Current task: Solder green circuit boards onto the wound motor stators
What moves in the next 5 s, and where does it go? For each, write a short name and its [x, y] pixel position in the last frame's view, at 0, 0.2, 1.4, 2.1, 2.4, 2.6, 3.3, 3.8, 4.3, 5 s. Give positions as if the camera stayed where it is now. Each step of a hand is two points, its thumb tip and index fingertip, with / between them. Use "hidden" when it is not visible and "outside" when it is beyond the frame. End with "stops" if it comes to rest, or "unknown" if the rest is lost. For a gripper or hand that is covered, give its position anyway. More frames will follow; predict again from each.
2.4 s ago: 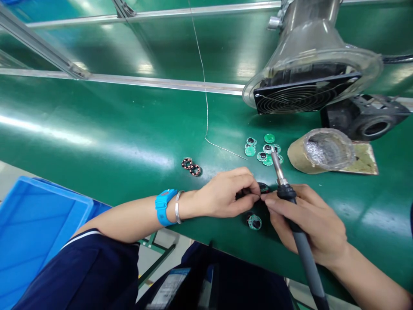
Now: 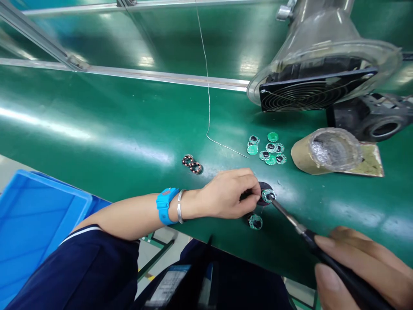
soldering iron: [332, 263] [327, 261] [329, 261] [322, 257] [322, 257] [326, 259] [337, 239] [308, 222] [307, 231] [336, 235]
right hand: [320, 260]/[309, 238] [309, 255]/[299, 237] [315, 257]/[305, 237] [307, 246]/[300, 233] [304, 246]/[297, 230] [312, 252]/[302, 234] [305, 216]/[314, 196] [275, 198]/[272, 185] [279, 203]/[274, 195] [311, 223]/[316, 203]

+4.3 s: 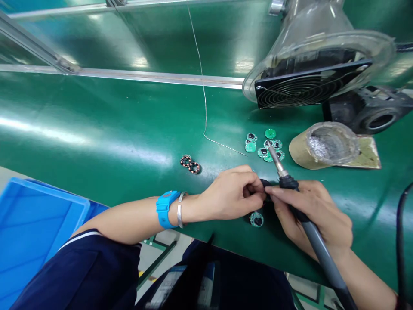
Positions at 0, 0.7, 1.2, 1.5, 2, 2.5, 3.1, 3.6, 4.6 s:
soldering iron: [308, 226] [336, 228] [333, 236] [331, 235] hidden hidden [306, 220] [308, 218] [303, 226]
left hand: [261, 198]/[259, 198] [254, 194]/[256, 196] [254, 194]/[255, 196] [254, 194]/[255, 196] [253, 193]/[255, 197] [258, 205]/[263, 187] [260, 200]/[259, 191] [265, 199]/[257, 200] [255, 196]/[254, 198]
right hand: [279, 200]/[273, 192] [312, 218]/[316, 197] [319, 231]/[311, 220] [318, 234]/[311, 222] unknown

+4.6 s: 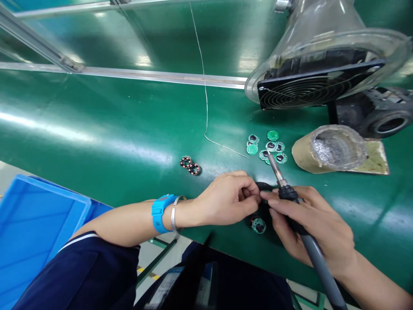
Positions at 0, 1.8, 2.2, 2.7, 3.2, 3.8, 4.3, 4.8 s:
soldering iron: [305, 234] [345, 251] [335, 249] [341, 252] [356, 238] [309, 228] [323, 229] [306, 225]
round green circuit board: [265, 196] [268, 197] [268, 197] [269, 198] [268, 198] [268, 198] [276, 200] [266, 198]
copper-wound motor stator: hidden [265, 197] [265, 197] [265, 197] [265, 198] [267, 197] [274, 199] [266, 199]
left hand: [255, 200]/[254, 202] [252, 200]/[255, 204] [252, 200]/[255, 204] [252, 200]/[255, 204] [253, 201]/[254, 205] [254, 202]/[257, 202] [261, 199]/[265, 202] [256, 199]/[266, 196]
right hand: [277, 212]/[268, 202] [325, 244]/[315, 235] [314, 240]/[302, 233] [320, 243]/[311, 234] [320, 218]/[323, 198] [273, 207]/[274, 192] [279, 208]/[287, 196] [273, 206]/[273, 193]

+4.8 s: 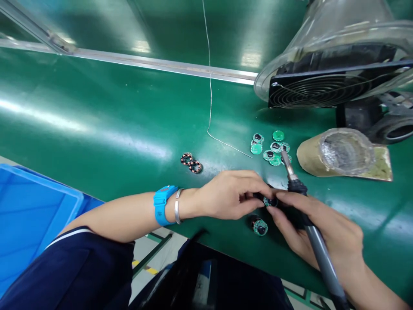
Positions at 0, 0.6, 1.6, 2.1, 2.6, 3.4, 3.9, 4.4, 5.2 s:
soldering iron: [312, 231] [323, 232] [319, 237] [315, 232] [311, 228] [319, 228] [317, 229] [317, 228] [298, 226]
round green circuit board: [270, 201] [275, 203] [255, 211] [251, 226] stops
copper-wound motor stator: [270, 201] [273, 202] [253, 211] [248, 222] stops
copper-wound motor stator: [196, 167] [196, 167] [196, 167] [196, 167] [215, 169] [270, 199] [273, 197] stops
left hand: [260, 201]/[271, 199] [266, 204]/[270, 194] [252, 219]/[251, 216] [241, 232]/[252, 220] [217, 176]/[228, 174] [271, 200]/[286, 203] [268, 202]/[274, 202] [264, 196]/[263, 204] [254, 189]/[259, 197]
right hand: [276, 209]/[278, 196] [279, 210]/[287, 198] [290, 214]/[286, 197] unknown

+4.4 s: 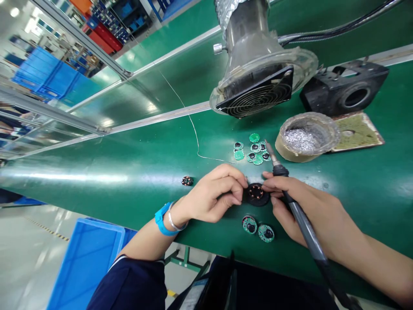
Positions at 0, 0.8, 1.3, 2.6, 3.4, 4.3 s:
soldering iron: [297, 212] [283, 214] [285, 210] [307, 212] [293, 224] [286, 215]
copper-wound motor stator: [256, 192] [255, 191] [255, 190] [254, 197] [253, 196] [254, 201]
round green circuit board: [239, 155] [239, 155] [239, 155] [241, 162] [254, 192] [256, 199]
left hand: [240, 194]/[241, 201] [233, 190]/[241, 196] [239, 201]/[245, 204] [241, 165]/[240, 165] [254, 194]/[249, 200] [253, 201]/[252, 194]
right hand: [279, 198]/[266, 185] [262, 198]/[253, 189] [261, 197]/[253, 185] [270, 196]/[270, 179] [259, 204]/[253, 195] [260, 207]/[255, 195]

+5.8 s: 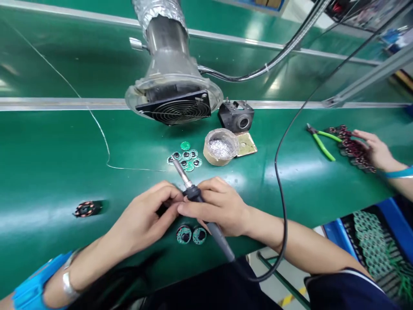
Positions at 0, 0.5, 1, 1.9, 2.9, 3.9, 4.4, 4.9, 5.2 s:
soldering iron: [210, 224] [208, 230] [210, 230] [214, 230] [210, 219] [208, 223] [217, 221] [220, 222] [213, 222]
left hand: [176, 203]/[178, 207] [172, 211]/[175, 212] [170, 211]/[175, 212] [171, 211]/[176, 212] [172, 214]/[178, 214] [178, 218]/[179, 215] [174, 217]/[175, 218] stops

